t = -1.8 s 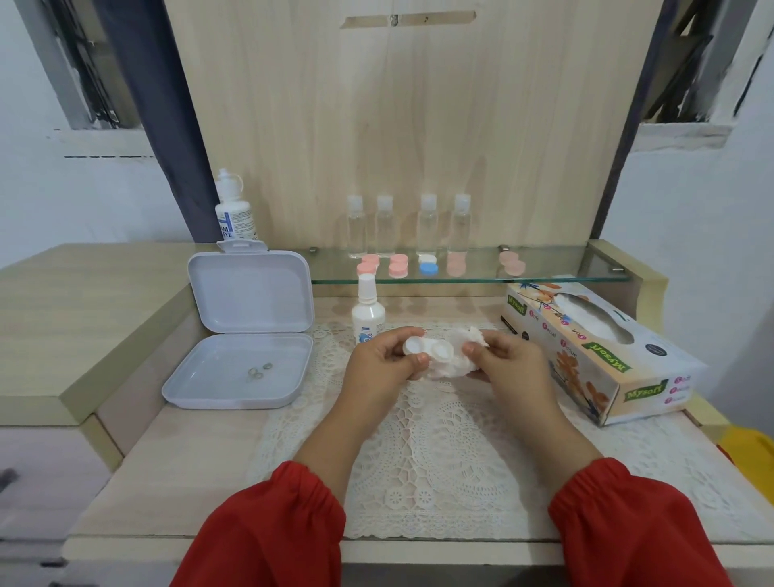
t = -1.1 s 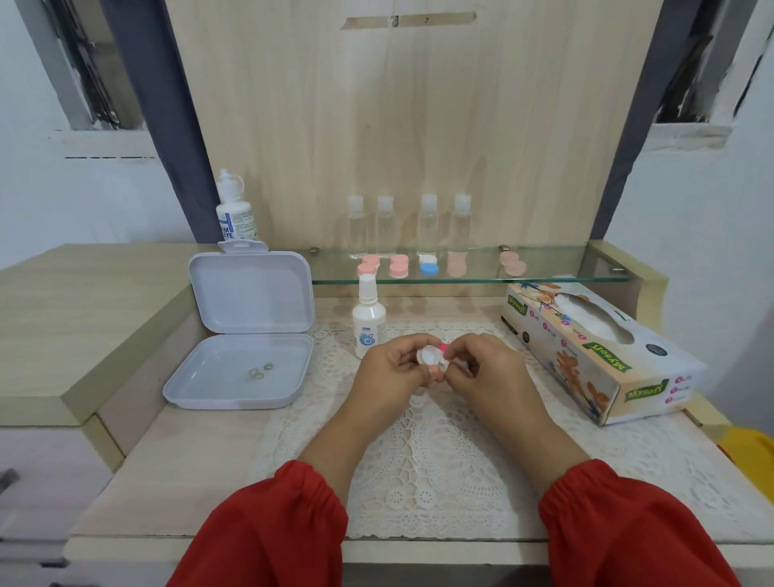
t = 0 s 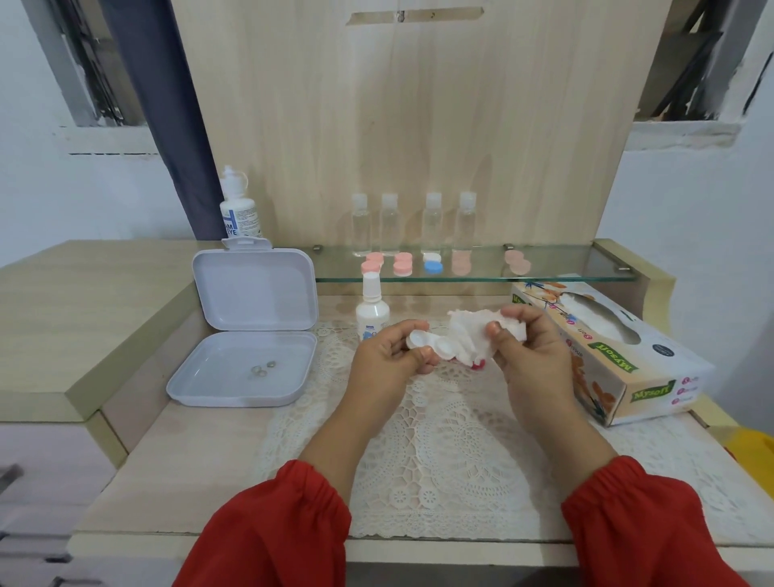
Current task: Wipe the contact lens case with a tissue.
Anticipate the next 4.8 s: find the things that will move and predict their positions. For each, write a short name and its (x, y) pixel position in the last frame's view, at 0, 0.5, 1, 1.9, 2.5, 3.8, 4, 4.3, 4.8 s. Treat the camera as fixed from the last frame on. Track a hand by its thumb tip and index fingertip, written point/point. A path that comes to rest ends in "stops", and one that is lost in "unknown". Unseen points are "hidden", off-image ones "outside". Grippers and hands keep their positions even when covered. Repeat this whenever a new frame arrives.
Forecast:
crumpled white tissue: (480, 333) (440, 337) (453, 333) (483, 339) (465, 349) (419, 345) (416, 356) (412, 353) (402, 337)
left hand: (427, 352)/(428, 326) (426, 348)/(425, 325) (431, 348)/(433, 325) (435, 346)/(432, 322) (448, 355)/(446, 327) (433, 346)/(438, 342) (434, 352)/(438, 352) (428, 357)/(432, 345) (401, 322)/(404, 320)
right hand: (492, 326)/(501, 314) (438, 352)/(434, 345) (452, 341)/(451, 346) (483, 323)/(463, 338) (468, 327)/(449, 339) (442, 357)/(448, 336) (440, 359)/(444, 339) (434, 373)/(436, 349) (443, 360)/(446, 339)

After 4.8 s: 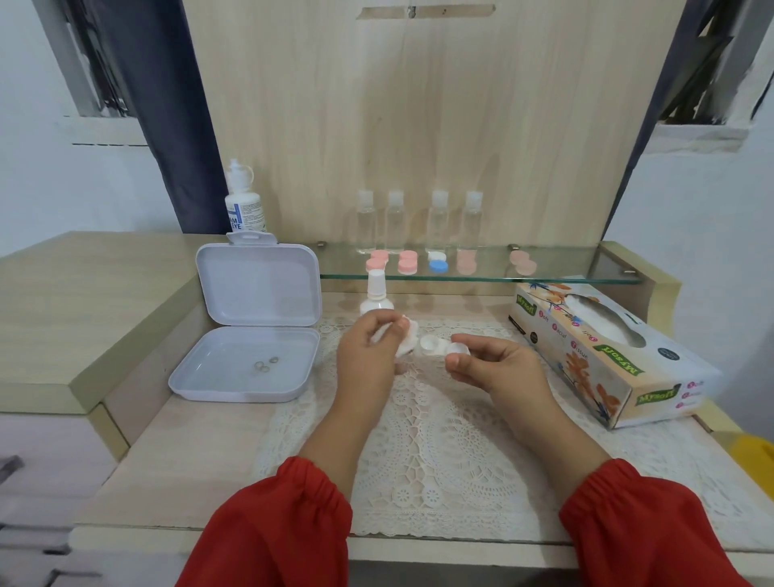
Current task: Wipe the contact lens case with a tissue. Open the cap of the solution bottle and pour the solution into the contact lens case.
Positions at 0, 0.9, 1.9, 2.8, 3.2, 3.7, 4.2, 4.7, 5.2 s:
white contact lens case: (443, 347) (445, 367) (432, 377) stops
crumpled white tissue: (406, 335) (418, 370) (319, 385) outside outside hidden hidden hidden hidden
left hand: (406, 320)/(409, 318) (432, 376)/(432, 369) (346, 387)/(342, 388) outside outside outside (80, 499)/(90, 485) (330, 367)/(328, 355) (406, 333)/(370, 302)
right hand: (447, 360)/(451, 338) (441, 374)/(437, 355) (417, 355)/(404, 347) outside outside outside (112, 463)/(93, 454) (379, 356)/(370, 346) (423, 309)/(418, 302)

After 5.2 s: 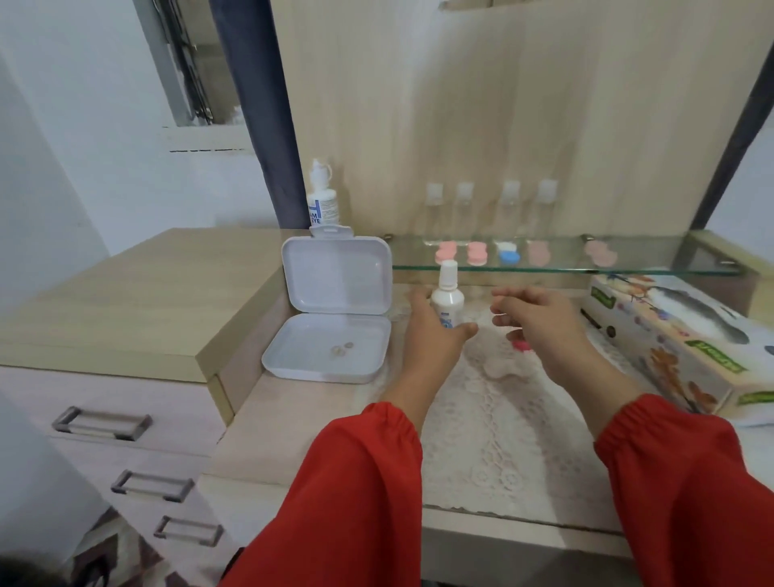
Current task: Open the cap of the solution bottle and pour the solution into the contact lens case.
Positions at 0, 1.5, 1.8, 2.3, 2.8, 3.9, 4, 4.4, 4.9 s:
white contact lens case: (505, 368) (505, 368) (505, 368) (498, 355) (497, 365) (506, 326) stops
small white solution bottle: (447, 309) (430, 300) (427, 292) (416, 295) (420, 297) (429, 296) stops
white bottle cap: (449, 272) hidden (486, 330) (486, 330) (486, 330) hidden hidden hidden hidden
left hand: (477, 322)/(440, 292) (421, 292)/(430, 296) (420, 286)/(417, 290) (409, 280)/(419, 288) (417, 282)/(426, 290) (440, 280)/(429, 281) stops
right hand: (497, 299)/(492, 292) (495, 324)/(478, 302) (503, 314)/(494, 304) (501, 361)/(506, 357) (496, 378)/(499, 351) (509, 331)/(509, 318) stops

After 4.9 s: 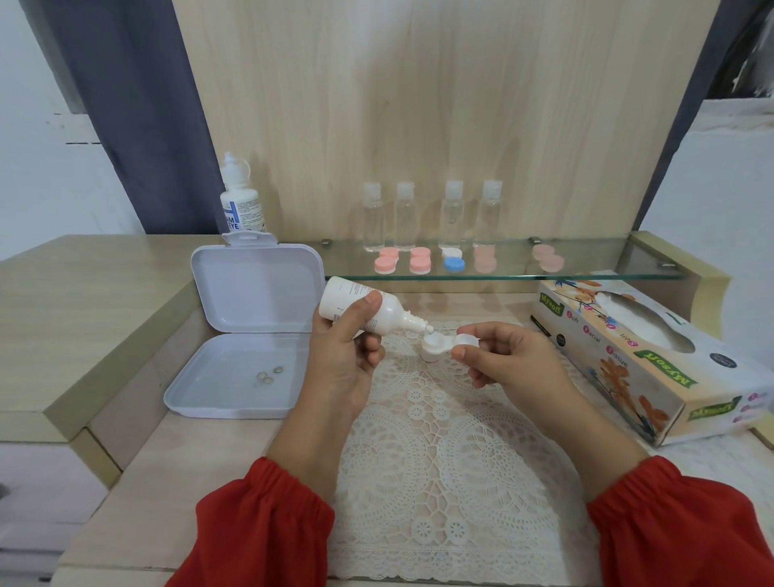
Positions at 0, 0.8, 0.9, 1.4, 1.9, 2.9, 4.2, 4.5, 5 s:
small white solution bottle: (369, 307) (369, 305) (369, 305) (368, 305) (370, 306) (396, 312) stops
left hand: (378, 296)/(361, 296) (382, 297)/(364, 294) (382, 295)/(362, 293) (382, 296)/(362, 294) (383, 296)/(363, 295) (409, 301)/(395, 301) stops

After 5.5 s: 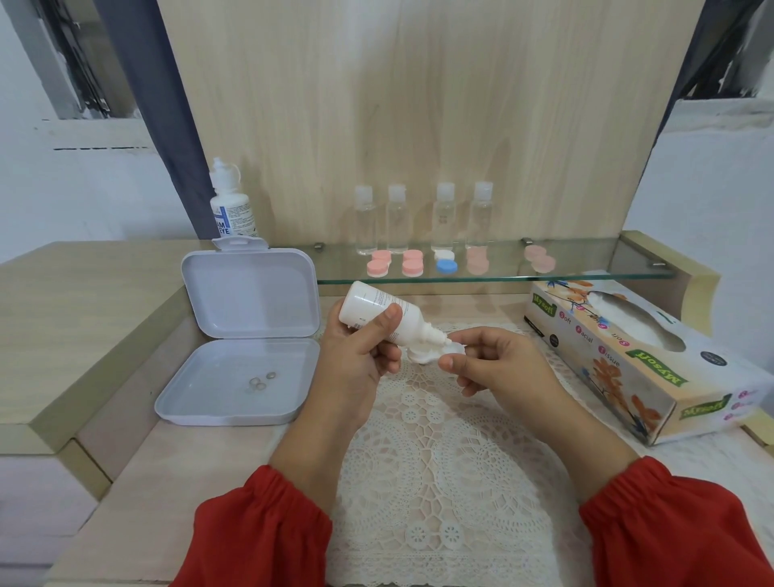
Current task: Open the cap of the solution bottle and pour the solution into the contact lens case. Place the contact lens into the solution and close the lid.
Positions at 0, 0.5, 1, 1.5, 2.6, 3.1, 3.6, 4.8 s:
white contact lens case: (435, 352) (442, 374) (443, 384) stops
small white solution bottle: (387, 315) (366, 310) (361, 312) (363, 313) (389, 318) (423, 331) (420, 334) (370, 327)
white bottle cap: hidden (425, 350) (425, 350) (433, 351) (450, 312) (479, 312) (478, 319) (367, 290)
left hand: (398, 307)/(386, 301) (361, 293)/(362, 295) (357, 293)/(365, 301) (359, 294)/(370, 306) (396, 308)/(388, 305) (443, 365)/(424, 316) (440, 368)/(425, 317) (395, 335)/(361, 318)
right hand: (438, 365)/(442, 344) (442, 379)/(446, 365) (443, 389)/(448, 361) (433, 339)/(429, 331) (462, 313)/(458, 300) (498, 300)/(499, 341) (484, 307)/(482, 333) (447, 394)/(452, 376)

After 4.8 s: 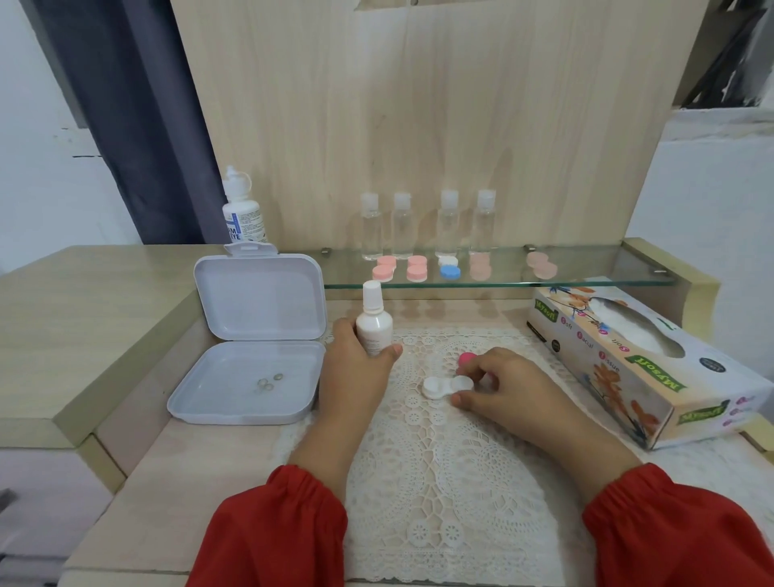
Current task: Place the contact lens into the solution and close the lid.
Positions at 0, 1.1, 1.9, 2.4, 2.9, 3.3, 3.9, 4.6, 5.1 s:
white contact lens case: (447, 386) (467, 388) stops
bright pink lens case lid: (466, 359) (428, 382) (447, 383) stops
left hand: (400, 339)/(367, 322) (430, 372)/(437, 358) (455, 373)/(457, 370) (453, 380)/(462, 371) (454, 385)/(461, 360) (463, 390)/(456, 357) (453, 379)/(460, 366) (456, 381)/(450, 371) (452, 382)/(452, 369)
right hand: (449, 396)/(454, 379) (465, 402)/(470, 386) (459, 400)/(466, 387) (459, 402)/(466, 389) (458, 401)/(466, 386) (458, 401)/(466, 386) (460, 401)/(463, 386) (458, 402)/(463, 386) (498, 365)/(502, 337)

